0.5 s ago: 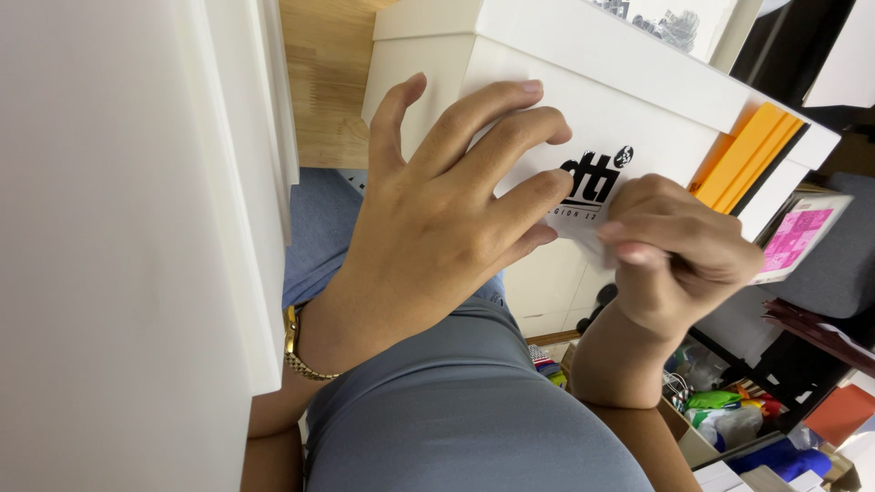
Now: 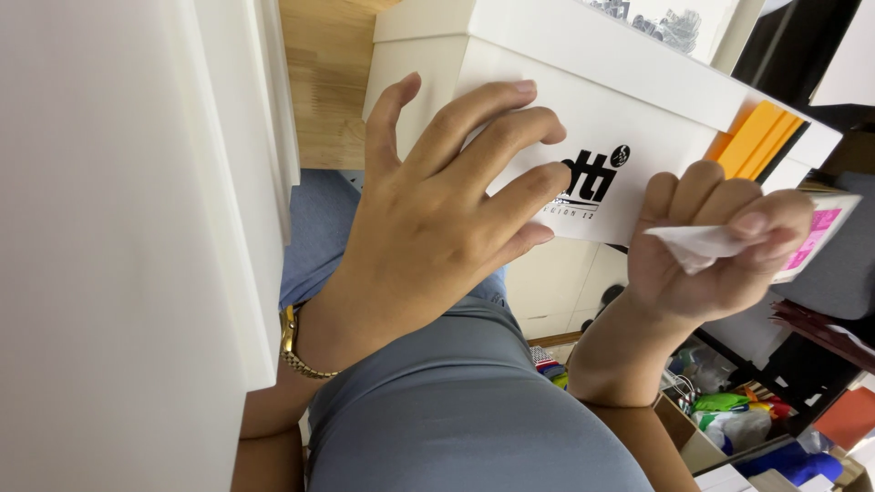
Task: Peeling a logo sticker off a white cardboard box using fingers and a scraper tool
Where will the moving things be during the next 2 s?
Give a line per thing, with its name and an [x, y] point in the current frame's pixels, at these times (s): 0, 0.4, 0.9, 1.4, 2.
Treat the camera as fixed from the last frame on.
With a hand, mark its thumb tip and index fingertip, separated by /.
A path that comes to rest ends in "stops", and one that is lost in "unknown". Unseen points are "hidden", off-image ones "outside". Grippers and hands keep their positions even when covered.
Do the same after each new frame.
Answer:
clear transfer film: [701, 246] [788, 241] [617, 340] [638, 306] [639, 335]
left hand: [538, 211]/[539, 187] [576, 231]/[572, 171] [660, 412]/[634, 334] [631, 346]/[611, 300] [633, 334]/[605, 352]
right hand: [776, 233]/[733, 235] [817, 257]/[829, 237] [623, 350]/[616, 336] [664, 307]/[651, 284] [634, 339]/[625, 303]

